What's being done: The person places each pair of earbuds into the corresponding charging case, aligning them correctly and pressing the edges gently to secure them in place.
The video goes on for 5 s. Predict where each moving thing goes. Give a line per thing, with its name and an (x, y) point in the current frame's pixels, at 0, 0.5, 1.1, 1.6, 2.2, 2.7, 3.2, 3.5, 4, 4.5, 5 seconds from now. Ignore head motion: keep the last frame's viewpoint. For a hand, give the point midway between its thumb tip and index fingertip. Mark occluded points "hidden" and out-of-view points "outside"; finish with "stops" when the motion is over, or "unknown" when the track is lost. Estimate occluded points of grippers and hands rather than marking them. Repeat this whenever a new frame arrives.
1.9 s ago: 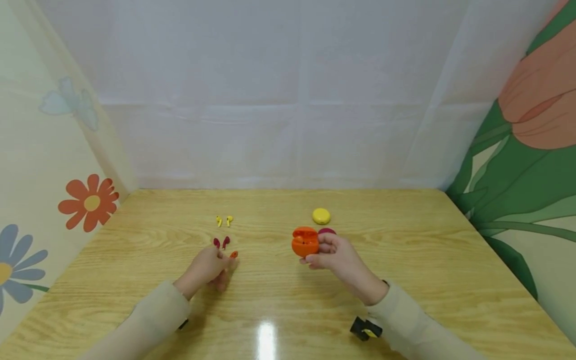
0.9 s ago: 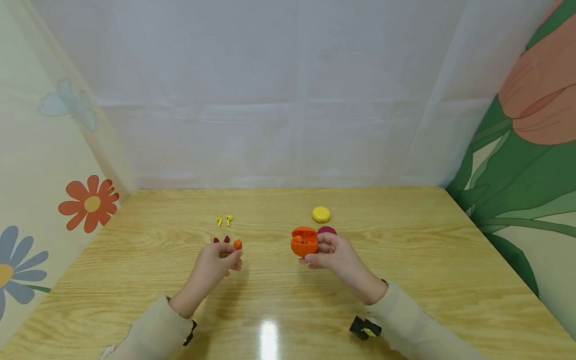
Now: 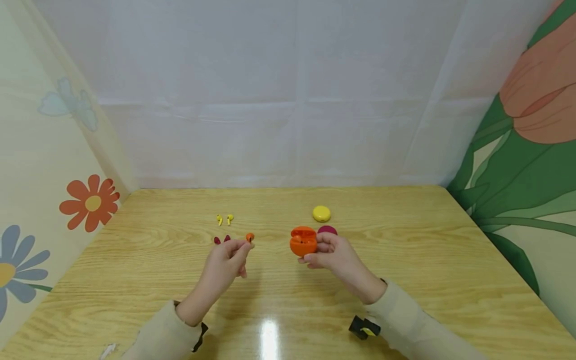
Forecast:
orange earbud: (249, 237) (251, 235) (260, 233) (270, 233) (282, 232) (292, 232) hidden hidden hidden (300, 235) (302, 236)
left hand: (256, 249) (255, 246) (264, 241) (274, 244) (287, 240) (298, 243) (303, 239) (304, 240) stops
right hand: (309, 250) (308, 251) (307, 250) (305, 249) (301, 249) stops

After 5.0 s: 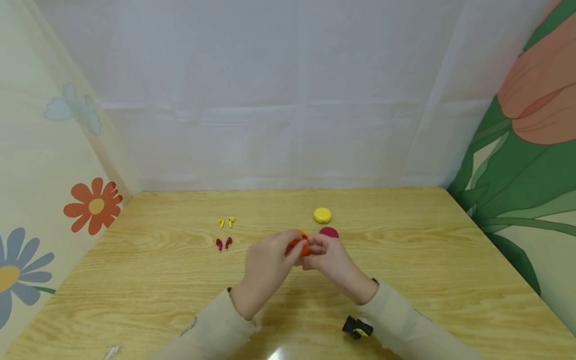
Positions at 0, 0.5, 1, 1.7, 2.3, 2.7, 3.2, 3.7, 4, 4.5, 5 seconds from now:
orange charging case: (301, 243) (300, 241) (301, 241) (302, 241) (302, 241) (301, 241) (304, 241) (307, 241) (310, 242) (315, 244) (319, 247)
left hand: (309, 244) (292, 237) (291, 236) (296, 231) (298, 233) (298, 234) (299, 237) (306, 243) (308, 245) (314, 246) (318, 249)
right hand: (302, 254) (304, 249) (308, 248) (308, 247) (308, 248) (308, 248) (310, 246) (314, 246) (318, 244) (326, 243) (330, 245)

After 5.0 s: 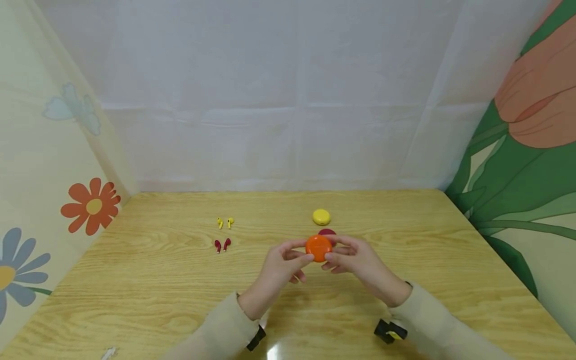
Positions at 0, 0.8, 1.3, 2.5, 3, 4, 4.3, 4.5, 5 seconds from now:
orange charging case: (319, 248) (325, 250) (329, 250) (343, 256) (349, 256) (360, 257) (364, 257) (366, 258) (371, 260)
left hand: (317, 250) (324, 252) (329, 252) (343, 259) (348, 259) (358, 259) (363, 259) (365, 260) (370, 261)
right hand: (329, 246) (334, 248) (339, 249) (354, 255) (360, 256) (370, 257) (374, 258) (376, 257) (381, 260)

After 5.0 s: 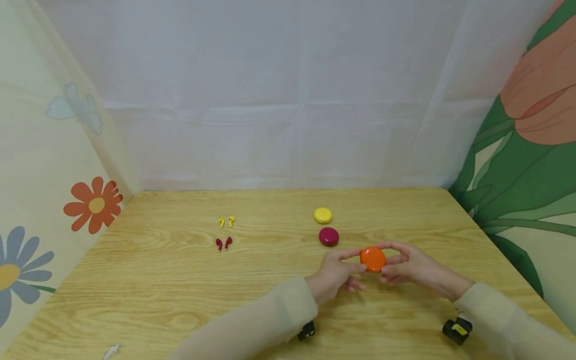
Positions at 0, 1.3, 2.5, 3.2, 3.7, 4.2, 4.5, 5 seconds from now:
left hand: (372, 261) (376, 263) (372, 267) (342, 255) (325, 248) (317, 245) (317, 241) (322, 239)
right hand: (382, 260) (388, 261) (391, 262) (390, 252) (375, 244) (361, 241) (354, 242) (348, 242)

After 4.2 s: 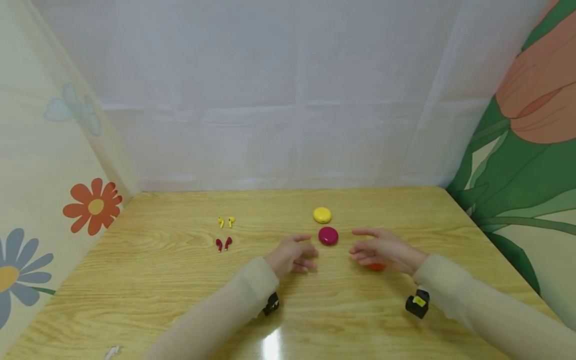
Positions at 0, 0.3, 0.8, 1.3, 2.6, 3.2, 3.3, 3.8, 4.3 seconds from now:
magenta charging case: (328, 236) (328, 236) (328, 236) (328, 236) (324, 231) (320, 229) (318, 229) (313, 228) (308, 228)
left hand: (317, 244) (317, 241) (321, 238) (323, 238) (323, 235) (320, 234) (318, 233) (313, 231) (307, 230)
right hand: (361, 240) (353, 241) (347, 241) (344, 239) (333, 233) (329, 231) (328, 231) (323, 232) (318, 231)

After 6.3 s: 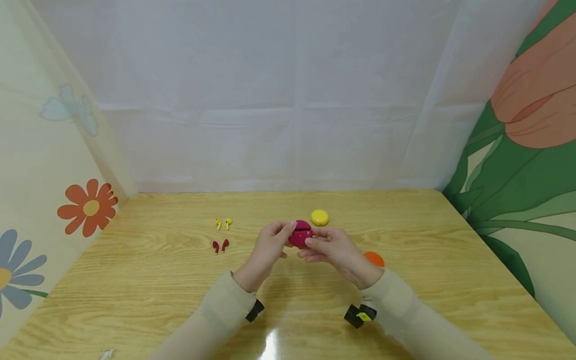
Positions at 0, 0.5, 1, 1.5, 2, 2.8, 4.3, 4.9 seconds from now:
left hand: (300, 226) (299, 224) (297, 225) (295, 226) (279, 231) (260, 237) (228, 250) (217, 253)

